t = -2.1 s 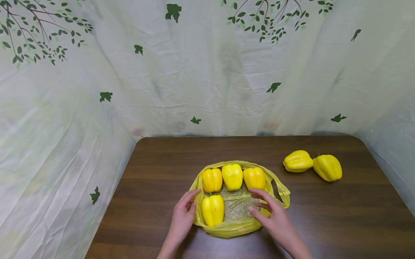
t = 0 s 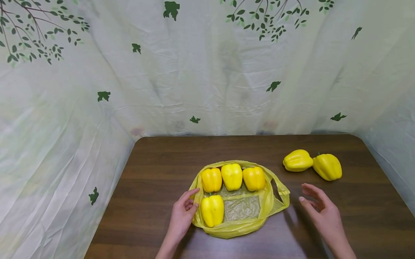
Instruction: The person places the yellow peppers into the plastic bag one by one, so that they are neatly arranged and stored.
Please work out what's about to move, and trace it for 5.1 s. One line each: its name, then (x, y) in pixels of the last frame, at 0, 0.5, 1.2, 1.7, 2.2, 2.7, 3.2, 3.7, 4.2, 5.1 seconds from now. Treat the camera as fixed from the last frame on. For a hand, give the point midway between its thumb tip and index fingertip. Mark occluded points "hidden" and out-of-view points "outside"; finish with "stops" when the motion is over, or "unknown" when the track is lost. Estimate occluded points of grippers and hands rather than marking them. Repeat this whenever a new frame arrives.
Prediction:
right hand: (295, 189) (304, 188) (319, 181) (324, 173) (326, 167) (325, 162) (324, 159) (324, 161) (323, 163) (328, 166)

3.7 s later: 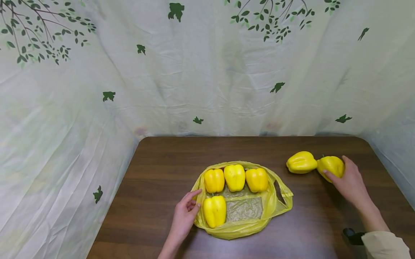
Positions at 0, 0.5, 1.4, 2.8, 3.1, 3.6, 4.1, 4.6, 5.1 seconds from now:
yellow bell pepper: (331, 169) (331, 168) (335, 171) (326, 181) (321, 182) (315, 185) (306, 187) (298, 189) (292, 189)
right hand: (329, 163) (328, 165) (332, 169) (326, 180) (321, 181) (315, 182) (306, 184) (298, 184) (292, 184)

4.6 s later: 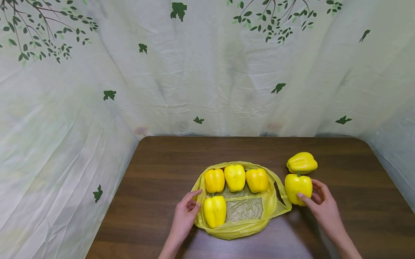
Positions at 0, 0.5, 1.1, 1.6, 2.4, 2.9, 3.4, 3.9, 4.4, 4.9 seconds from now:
yellow bell pepper: (298, 189) (292, 190) (285, 190) (281, 190) (274, 192) (270, 194) (265, 196) (260, 198) (256, 198) (250, 200)
right hand: (298, 184) (292, 185) (284, 185) (279, 186) (271, 186) (267, 188) (262, 192) (257, 194) (253, 195) (246, 198)

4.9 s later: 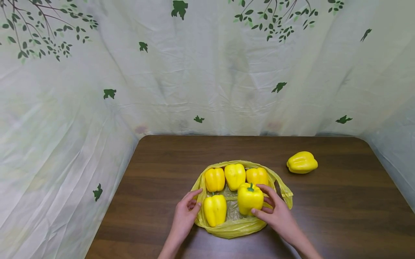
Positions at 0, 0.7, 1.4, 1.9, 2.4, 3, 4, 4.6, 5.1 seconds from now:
yellow bell pepper: (250, 199) (242, 203) (238, 206) stops
right hand: (247, 197) (239, 200) (234, 201) (234, 200) (237, 196) (242, 195) (260, 188) (277, 183) (293, 181)

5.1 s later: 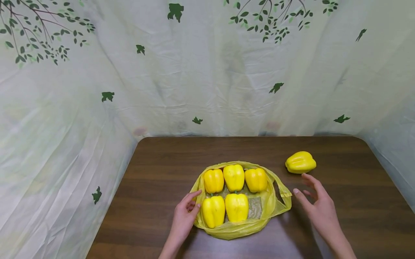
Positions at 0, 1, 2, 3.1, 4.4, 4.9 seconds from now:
right hand: (292, 181) (308, 171) (308, 161) (303, 156) (302, 161) (303, 164)

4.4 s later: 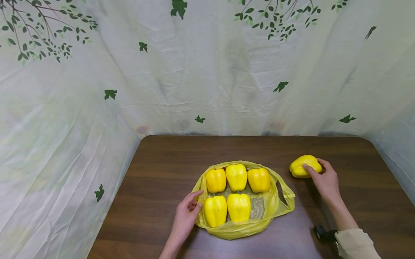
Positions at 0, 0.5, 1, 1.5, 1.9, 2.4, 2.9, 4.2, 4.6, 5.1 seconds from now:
yellow bell pepper: (305, 166) (306, 169) (307, 171) (304, 171) (300, 173) (296, 175) (291, 180) (276, 193) (271, 197) (268, 201)
right hand: (306, 161) (307, 164) (309, 167) (306, 168) (301, 170) (295, 171) (288, 176) (271, 187) (266, 192) (261, 197)

